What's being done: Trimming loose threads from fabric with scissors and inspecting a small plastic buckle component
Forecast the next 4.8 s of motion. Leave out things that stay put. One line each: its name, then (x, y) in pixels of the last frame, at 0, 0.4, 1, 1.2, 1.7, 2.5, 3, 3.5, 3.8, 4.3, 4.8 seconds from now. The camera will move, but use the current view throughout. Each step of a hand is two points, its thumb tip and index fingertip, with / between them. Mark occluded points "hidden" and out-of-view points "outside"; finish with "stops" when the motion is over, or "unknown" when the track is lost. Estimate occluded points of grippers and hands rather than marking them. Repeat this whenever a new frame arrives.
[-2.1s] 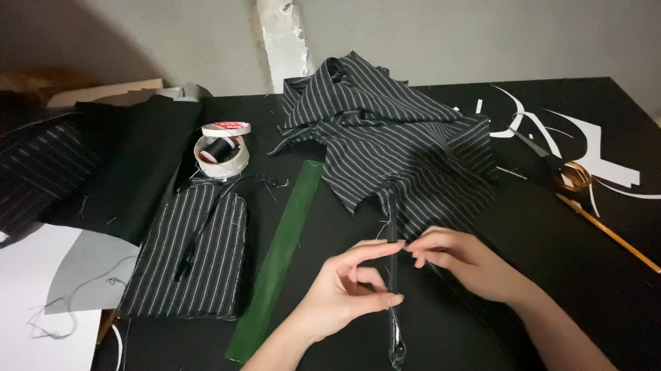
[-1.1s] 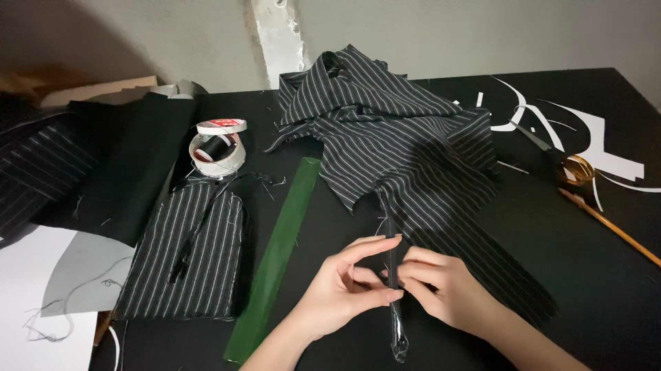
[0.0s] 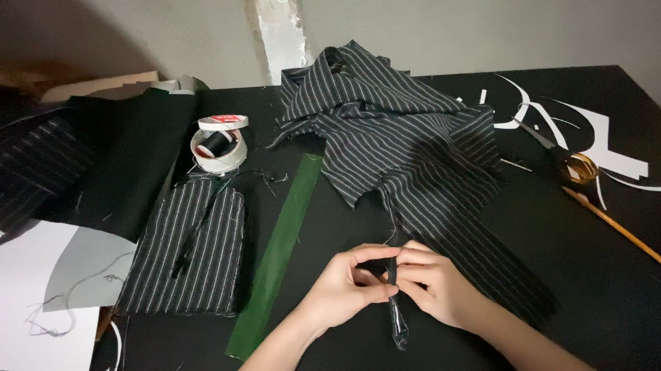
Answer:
narrow black fabric strap: (393, 270) (389, 272) (390, 271) (390, 270) (382, 260) (384, 259) (398, 265) (379, 255) (390, 258) (398, 266) (391, 262)
sewing needle with thread: hidden hidden hidden hidden hidden (388, 265) (389, 264) (389, 263) (396, 255) (409, 243) (421, 232)
left hand: (396, 293)/(401, 255) (393, 296)/(399, 257) (395, 293)/(399, 254) (395, 294)/(399, 254) (387, 283)/(389, 239) (386, 283)/(392, 238) (388, 287)/(409, 251) (380, 274)/(389, 230) (389, 281)/(399, 235) (405, 292)/(401, 237) (398, 289)/(392, 231)
right hand: (389, 278)/(398, 291) (389, 278)/(389, 289) (397, 272)/(393, 277) (406, 265)/(402, 269) (441, 234)/(446, 246) (401, 269)/(397, 269) (398, 271)/(388, 282) (401, 269)/(404, 275) (395, 266)/(400, 275) (405, 271)/(407, 277) (435, 239)/(436, 245)

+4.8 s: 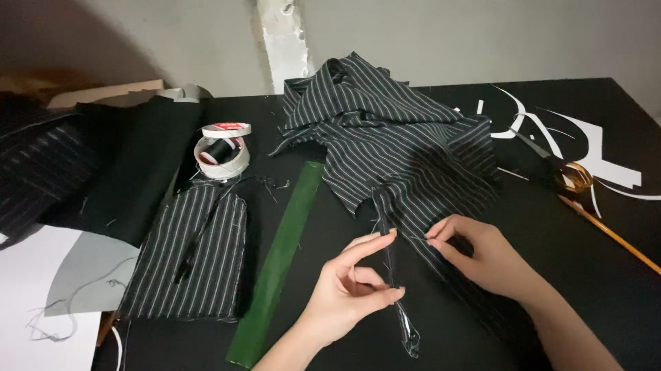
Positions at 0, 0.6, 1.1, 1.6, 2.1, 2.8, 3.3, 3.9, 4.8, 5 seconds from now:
left hand: (399, 294)/(393, 238) (401, 295)/(397, 238) (398, 292)/(393, 234) (397, 293)/(392, 235) (394, 292)/(389, 233) (396, 293)/(395, 239) (397, 296)/(396, 240) (395, 298)/(397, 256) (390, 297)/(393, 252) (392, 298)/(385, 255)
right hand: (435, 246)/(435, 252) (473, 215)/(472, 227) (408, 279)/(393, 273) (449, 252)/(449, 265) (401, 281)/(395, 280) (398, 283)/(400, 292) (399, 280)/(399, 289) (392, 286)/(393, 291) (444, 250)/(444, 259) (428, 252)/(427, 256)

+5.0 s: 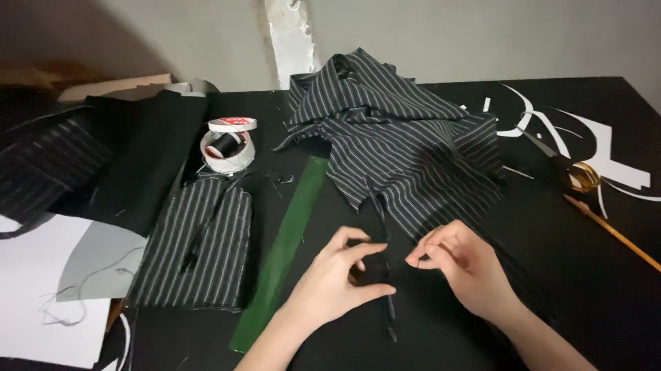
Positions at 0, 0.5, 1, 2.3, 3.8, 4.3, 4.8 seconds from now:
left hand: (391, 292)/(385, 250) (393, 278)/(390, 282) (376, 278)/(378, 277) (384, 280)/(383, 269) (386, 301)/(390, 280) (384, 289)/(376, 259) (379, 282)/(373, 263)
right hand: (428, 247)/(427, 252) (421, 256)/(421, 257) (408, 258)/(408, 257) (405, 261)/(397, 263) (393, 269)/(393, 270) (393, 271)/(387, 269) (392, 278)/(380, 275)

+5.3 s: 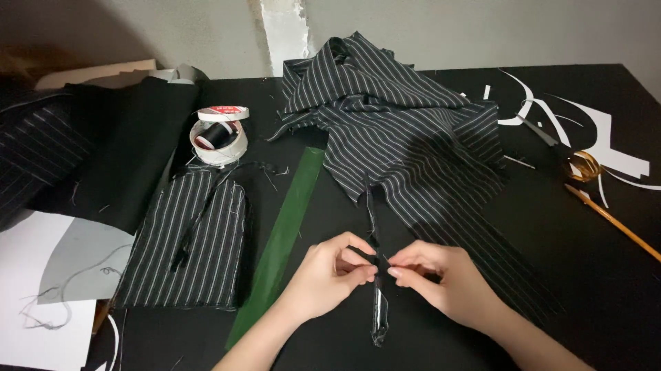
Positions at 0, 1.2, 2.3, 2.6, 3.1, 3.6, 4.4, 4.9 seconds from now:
sewing needle with thread: hidden (379, 274) (394, 265) (398, 263) hidden hidden hidden hidden
left hand: (375, 271)/(373, 259) (372, 266)/(373, 259) (358, 281)/(373, 284) (356, 280)/(374, 269) (354, 279)/(373, 266) (375, 271)/(371, 278) (375, 277)/(376, 283) (378, 286)/(385, 275)
right hand: (393, 276)/(388, 268) (389, 283)/(392, 288) (397, 256)/(401, 274) (402, 250)/(398, 261) (399, 258)/(395, 266) (397, 254)/(396, 267) (401, 245)/(400, 257) (420, 235)/(415, 245)

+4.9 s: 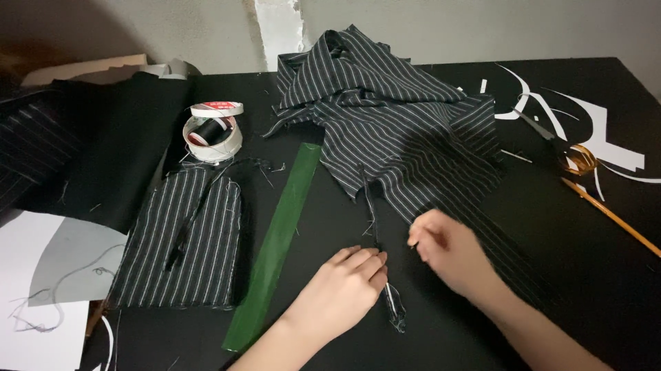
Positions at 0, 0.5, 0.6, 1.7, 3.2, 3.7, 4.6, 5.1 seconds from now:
scissors with amber handles: (558, 142) (558, 142) (558, 142) (558, 142) (485, 276) (459, 287) (480, 218) (479, 216)
left hand: (376, 285)/(382, 274) (373, 282)/(383, 272) (372, 282)/(384, 270) (376, 294)/(380, 282) (374, 257)/(375, 261) (373, 255)/(375, 261) (372, 244)/(375, 258) (371, 247)/(383, 259)
right hand: (418, 233)/(412, 243) (433, 216)/(431, 235) (434, 217)/(431, 236) (435, 221)/(426, 229) (504, 300)/(521, 293) (480, 307)/(496, 297) (496, 246)/(507, 217) (381, 273)/(370, 277)

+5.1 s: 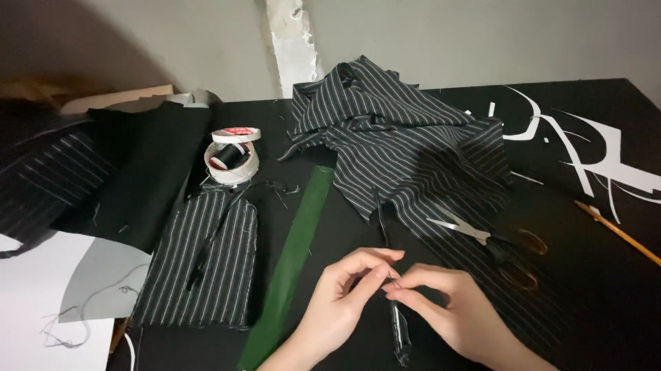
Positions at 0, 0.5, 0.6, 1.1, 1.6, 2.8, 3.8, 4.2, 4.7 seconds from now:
left hand: (385, 268)/(396, 280) (401, 299)/(401, 302) (401, 298)/(403, 301) (405, 306)/(416, 294) (406, 299)/(412, 286) (307, 250)/(294, 259) (246, 155)/(250, 157) (313, 159)/(327, 162) (390, 219)/(405, 208)
right hand: (394, 294)/(384, 297) (411, 307)/(414, 304) (411, 303)/(415, 302) (413, 307)/(419, 306) (421, 299)/(431, 294) (471, 271)/(481, 271) (449, 263)/(458, 265) (447, 264)/(456, 270) (396, 243)/(395, 252)

